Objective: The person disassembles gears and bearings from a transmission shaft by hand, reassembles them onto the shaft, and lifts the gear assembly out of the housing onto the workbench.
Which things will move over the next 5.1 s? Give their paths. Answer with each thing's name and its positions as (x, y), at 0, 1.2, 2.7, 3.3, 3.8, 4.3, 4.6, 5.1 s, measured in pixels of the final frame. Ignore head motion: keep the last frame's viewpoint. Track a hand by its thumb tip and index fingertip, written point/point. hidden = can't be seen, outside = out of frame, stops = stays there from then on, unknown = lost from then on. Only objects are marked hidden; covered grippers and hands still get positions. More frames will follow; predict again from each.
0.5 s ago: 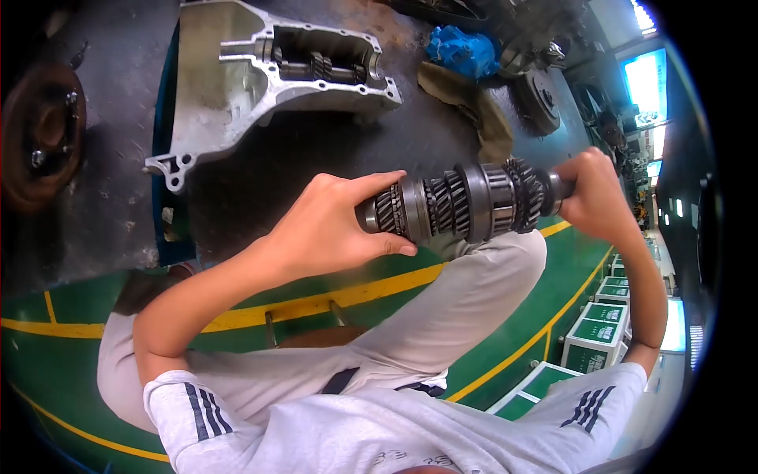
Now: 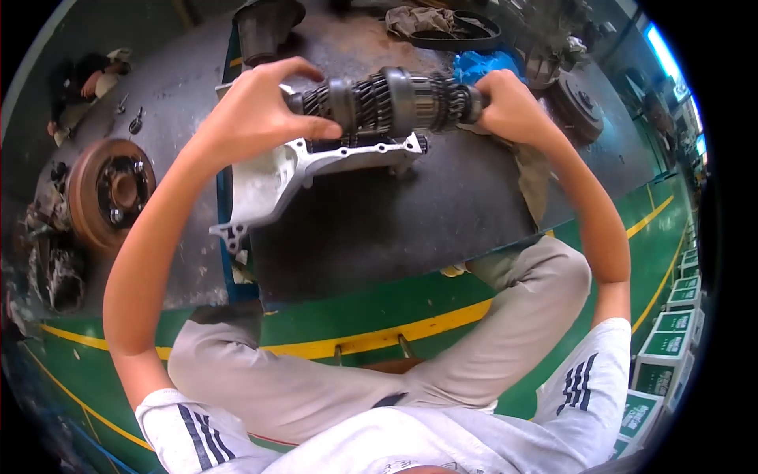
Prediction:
steel transmission shaft with gears: (386, 103) (361, 114) (350, 116) (355, 115) (349, 94) (300, 63) (369, 9) (406, 180)
left hand: (324, 134)/(312, 82) (282, 126)/(285, 89) (236, 89)/(238, 83) (254, 93)/(265, 97) (251, 97)/(269, 102) (222, 88)/(249, 110) (294, 171)/(274, 128) (410, 234)/(402, 206)
right hand: (474, 113)/(478, 106) (434, 116)/(430, 109) (424, 122)/(417, 108) (424, 126)/(417, 105) (427, 96)/(445, 80) (371, 38)/(425, 30) outside (435, 237)/(554, 108)

